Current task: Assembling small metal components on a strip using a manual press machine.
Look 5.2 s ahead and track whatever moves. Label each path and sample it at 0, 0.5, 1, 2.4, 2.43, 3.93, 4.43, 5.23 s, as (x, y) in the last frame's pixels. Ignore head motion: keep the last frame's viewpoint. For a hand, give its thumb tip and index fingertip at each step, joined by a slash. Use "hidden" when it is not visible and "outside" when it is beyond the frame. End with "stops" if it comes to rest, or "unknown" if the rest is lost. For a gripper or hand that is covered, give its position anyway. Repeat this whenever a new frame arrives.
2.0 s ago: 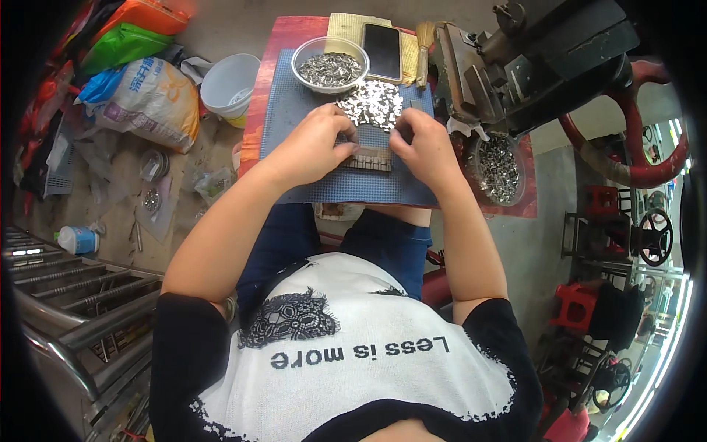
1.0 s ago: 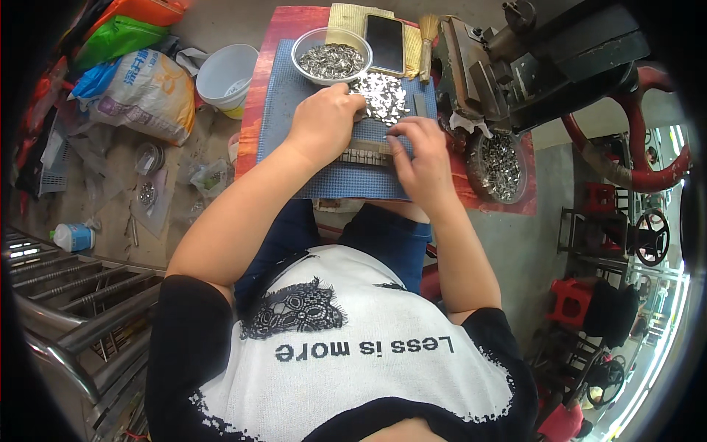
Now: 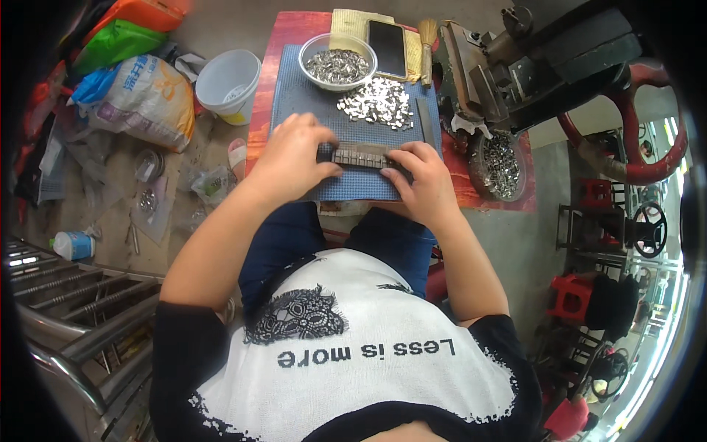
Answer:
slotted metal jig bar: (360, 159) (360, 151) (363, 151) (363, 151) (363, 151) (335, 148) (341, 149) (356, 149)
left hand: (332, 163)/(332, 146) (329, 82)/(333, 56) (344, 75)/(341, 65) (344, 54)/(336, 47) (346, 55)/(337, 48) (342, 155)/(330, 144) stops
right hand: (386, 172)/(391, 155) (385, 162)/(391, 146) (392, 76)/(392, 72) (339, 43)/(342, 47) (341, 44)/(344, 48) (340, 143)/(346, 136) (350, 143)/(354, 136) (373, 146)/(378, 139)

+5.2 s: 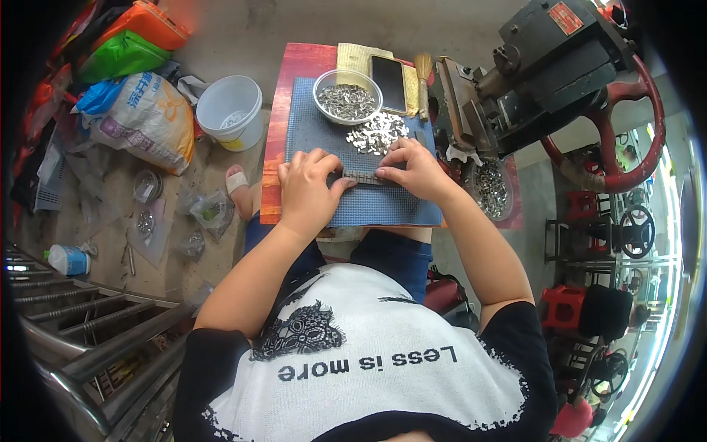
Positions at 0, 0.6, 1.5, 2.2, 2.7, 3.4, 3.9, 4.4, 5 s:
left hand: (351, 183)/(339, 175) (349, 183)/(337, 175) (347, 184)/(335, 175) (349, 186)/(342, 177) (354, 194)/(346, 189) (356, 192)/(348, 186) (354, 188)/(347, 177) stops
right hand: (377, 175)/(381, 168) (388, 178)/(390, 170) (389, 146)/(393, 143) (384, 165)/(389, 160) (381, 176)/(386, 168) (358, 97)/(359, 89) (396, 137)/(395, 139) (393, 177)/(395, 171) (379, 156)/(377, 149)

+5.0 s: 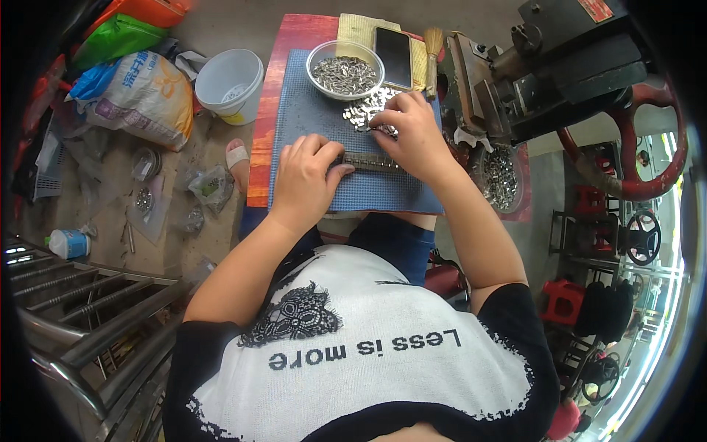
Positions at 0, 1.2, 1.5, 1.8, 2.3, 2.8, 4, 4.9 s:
slotted metal jig bar: (367, 162) (368, 162) (371, 164) (373, 165) (376, 164) (373, 164) (449, 128) (489, 101)
flat dark metal strip: hidden hidden (418, 141) (418, 141) (418, 141) (425, 122) (452, 115) (508, 97)
left hand: (346, 168)/(340, 152) (351, 171)/(341, 157) (350, 170)/(341, 157) (351, 171)/(344, 156) (352, 168)/(345, 156) (341, 162)/(336, 149) (411, 138)/(404, 75) (492, 136)/(486, 62)
right hand: (379, 135)/(377, 127) (369, 136)/(371, 133) (356, 112)/(357, 98) (281, 14)/(284, 9) (423, 58)/(423, 64) (427, 141)/(433, 135) (449, 141)/(454, 131) (488, 112)/(497, 112)

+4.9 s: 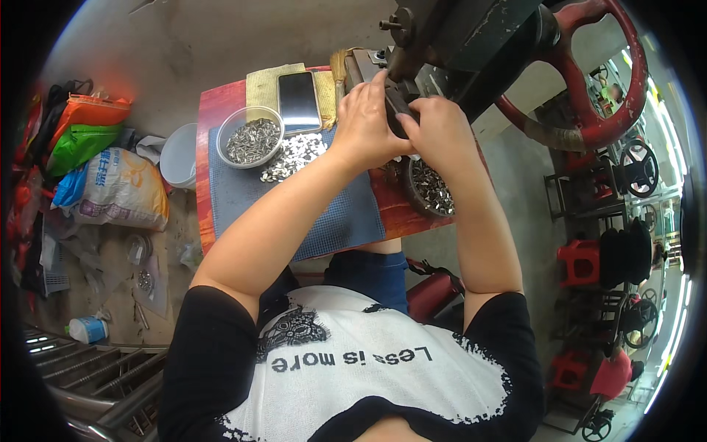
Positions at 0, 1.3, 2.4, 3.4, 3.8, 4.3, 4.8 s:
slotted metal jig bar: (398, 108) (399, 101) (454, 179) (461, 151) (465, 153) (470, 142) (324, 200)
flat dark metal strip: (397, 102) hidden hidden (342, 167) stops
left hand: (414, 143)/(380, 70) (409, 115)/(369, 51) (449, 201)/(461, 119) (336, 197)/(323, 147) (350, 212)/(351, 177) (326, 224)/(325, 192) (267, 212)/(262, 194)
right hand: (399, 120)/(412, 115) (595, 109)/(602, 111) (463, 154)/(448, 154) (450, 145)/(453, 145) (471, 145)/(460, 141) (458, 159)/(459, 138) (329, 212)/(324, 196)

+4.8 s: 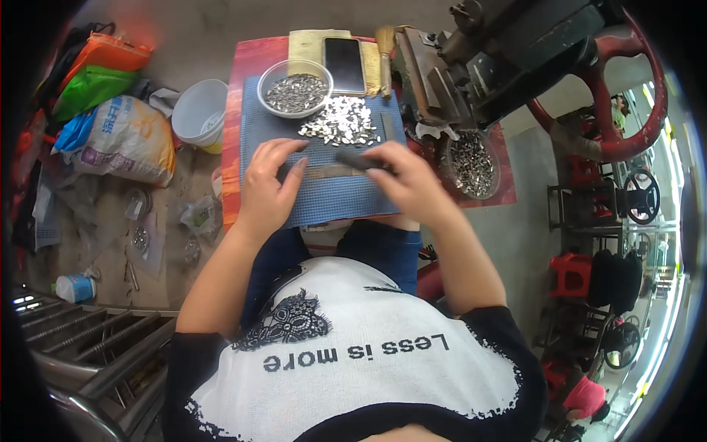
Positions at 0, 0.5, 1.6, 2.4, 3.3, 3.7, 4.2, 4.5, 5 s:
slotted metal jig bar: (363, 164) (333, 172) stops
left hand: (305, 165)/(302, 146) (313, 183)/(309, 164) (322, 175)/(313, 158) (325, 153)/(321, 147) (302, 177)/(299, 169) (303, 174)/(303, 164) (309, 156)/(314, 147) (311, 153)/(313, 144) (305, 155)/(301, 149)
right hand: (370, 175)/(366, 158) (339, 145)/(344, 139) (327, 137)/(320, 125) (341, 150)/(344, 144) (372, 160)/(373, 154) (367, 172)/(365, 166) (352, 152)/(350, 148) (348, 153)/(347, 147) (366, 158)/(365, 151)

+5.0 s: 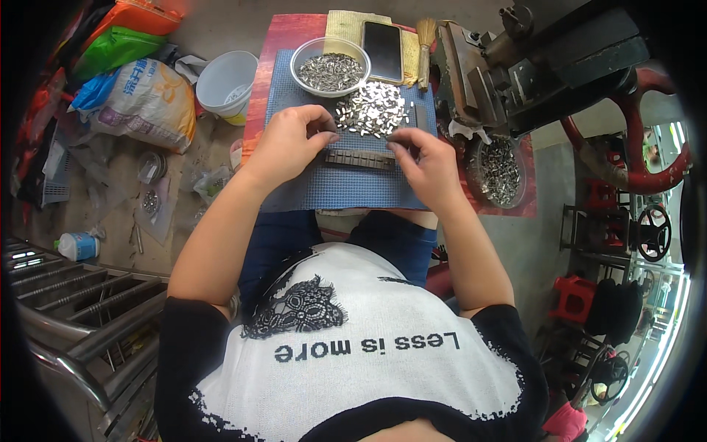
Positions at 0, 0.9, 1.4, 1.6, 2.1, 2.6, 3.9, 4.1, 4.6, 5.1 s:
left hand: (332, 136)/(329, 129) (363, 134)/(363, 125) (353, 132)/(354, 124) (340, 141)/(339, 135) (339, 157)/(337, 148) (342, 158)/(340, 152) (353, 155)/(350, 147) (354, 157)/(349, 147) (362, 155)/(361, 146) (338, 149)/(335, 142)
right hand: (395, 148)/(395, 140) (380, 137)/(386, 132) (378, 158)/(379, 150) (376, 161)/(378, 153) (375, 160)/(377, 153) (379, 128)/(382, 123) (370, 163)/(372, 154) (377, 161)/(378, 152) stops

